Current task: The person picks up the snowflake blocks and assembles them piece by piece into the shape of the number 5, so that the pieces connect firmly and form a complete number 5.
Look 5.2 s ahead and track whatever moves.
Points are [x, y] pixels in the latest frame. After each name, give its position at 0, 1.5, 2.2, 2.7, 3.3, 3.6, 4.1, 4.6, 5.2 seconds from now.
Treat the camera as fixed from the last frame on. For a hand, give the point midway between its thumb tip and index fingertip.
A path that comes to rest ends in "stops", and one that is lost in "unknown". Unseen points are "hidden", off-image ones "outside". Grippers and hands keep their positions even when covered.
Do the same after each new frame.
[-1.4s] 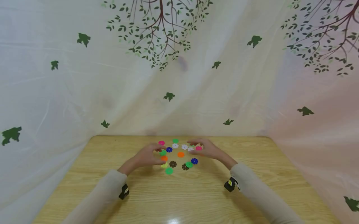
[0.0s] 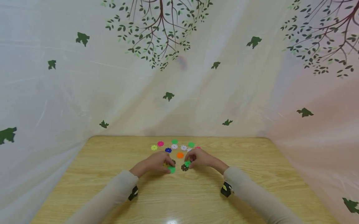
green snowflake block: [172, 169] [175, 148] [175, 148] [175, 148] [172, 147] [168, 145] [166, 144] [166, 146] [169, 147]
green snowflake block: [187, 164] [182, 147] [178, 148] [178, 148] [177, 148] [171, 146] [170, 146] [171, 147] [174, 148]
blue snowflake block: [195, 163] [195, 163] [195, 163] [195, 163] [195, 163] [195, 163] [195, 164] [193, 159] [183, 146]
left hand: [173, 170] [175, 148] [174, 148] [177, 148] [174, 146] [170, 143] [169, 145] stops
right hand: [187, 164] [182, 147] [180, 147] [180, 147] [178, 149] [184, 152] [195, 164] [193, 158] [183, 145]

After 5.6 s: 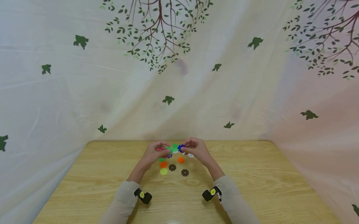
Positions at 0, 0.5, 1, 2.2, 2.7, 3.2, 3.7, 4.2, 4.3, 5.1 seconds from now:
green snowflake block: [169, 149] [169, 151] [168, 154] [161, 150] [161, 152] [161, 153] [159, 149] [159, 148] [159, 148] [155, 147]
green snowflake block: [174, 149] [174, 152] [172, 153] hidden hidden hidden [164, 149] [164, 148] [164, 148] [159, 149]
blue snowflake block: [181, 148] [180, 150] [177, 152] [172, 151] [171, 149] [171, 148] [170, 147] [169, 147] [169, 147] [165, 147]
brown snowflake block: [185, 172] [185, 172] [185, 172] [183, 167] [179, 147] [176, 146] [175, 146] [174, 147] [174, 147] [170, 147]
right hand: [182, 147] [181, 148] [178, 150] [184, 167] [180, 146] [178, 146] [176, 146] [175, 147] [175, 147] [181, 158]

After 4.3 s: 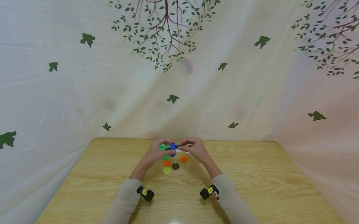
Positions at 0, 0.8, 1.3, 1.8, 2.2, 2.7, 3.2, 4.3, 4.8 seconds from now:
orange snowflake block: [184, 159] [184, 159] [184, 159] [184, 158] [184, 149] [181, 146] [181, 145] [179, 142] [178, 143]
right hand: [179, 146] [185, 157] [184, 160] [184, 156] [184, 149] [182, 145] [181, 144] stops

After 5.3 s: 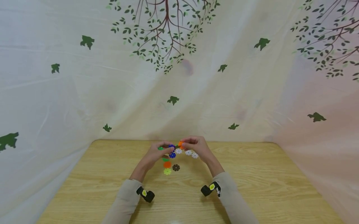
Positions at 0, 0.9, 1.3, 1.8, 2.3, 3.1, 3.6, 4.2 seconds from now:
green snowflake block: [161, 149] [161, 159] [159, 156] stops
blue snowflake block: [171, 147] [169, 151] [165, 148] [163, 146] [163, 145] stops
brown snowflake block: [177, 146] [171, 144] [168, 140] [165, 139] stops
orange snowflake block: [181, 144] [174, 139] [169, 136] [166, 134] stops
brown snowflake block: [176, 167] [176, 167] [176, 167] [176, 167] [176, 168] [173, 160] [166, 154] [164, 154]
left hand: [175, 147] [173, 144] [168, 140] [165, 139] stops
right hand: [182, 143] [175, 138] [176, 150] [176, 165] [177, 168] [174, 159] [168, 154] [166, 154]

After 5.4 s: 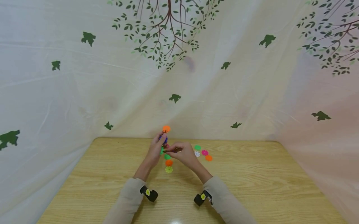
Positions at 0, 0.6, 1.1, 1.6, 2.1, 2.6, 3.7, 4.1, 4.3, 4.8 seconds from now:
yellow snowflake block: [169, 169] [169, 169] [169, 169] [169, 169] [169, 169] [168, 170] [173, 151] stops
right hand: [167, 152] [167, 152] [168, 153] [170, 153] [173, 162] [168, 170] [175, 150] stops

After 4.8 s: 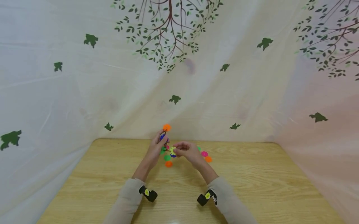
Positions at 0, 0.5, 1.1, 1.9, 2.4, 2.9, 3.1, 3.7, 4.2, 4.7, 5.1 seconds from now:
green snowflake block: [163, 150] [164, 148] [162, 147] [165, 144] [166, 141] [166, 142] [167, 143] [168, 143] [168, 146] [163, 145] [159, 143]
green snowflake block: hidden hidden [163, 142] [166, 138] [168, 137] [168, 137] [168, 138] [169, 138] [169, 141] [164, 140] [160, 138]
blue snowflake block: [163, 138] [161, 136] [164, 137] [166, 133] [169, 132] [169, 131] [169, 132] [170, 133] [169, 135] [165, 134] [161, 133]
brown snowflake block: [165, 133] [164, 131] [165, 131] [167, 127] [171, 127] [170, 126] [171, 127] [172, 127] [169, 129] [165, 128] [162, 127]
orange snowflake block: [167, 128] [165, 126] [166, 126] [168, 122] [173, 122] [171, 121] [172, 122] [173, 122] [170, 124] [167, 124] [163, 122]
brown snowflake block: [168, 151] [168, 150] [169, 148] [171, 144] [172, 145] [172, 145] [172, 145] [173, 145] hidden hidden hidden
left hand: [167, 133] [166, 131] [168, 137] [172, 137] [171, 138] [172, 139] [172, 139] [173, 139] [177, 146] [174, 146] [170, 145]
right hand: [174, 148] [173, 147] [176, 146] [179, 144] [179, 144] [179, 143] [179, 144] [180, 144] [180, 145] [177, 145] [174, 148]

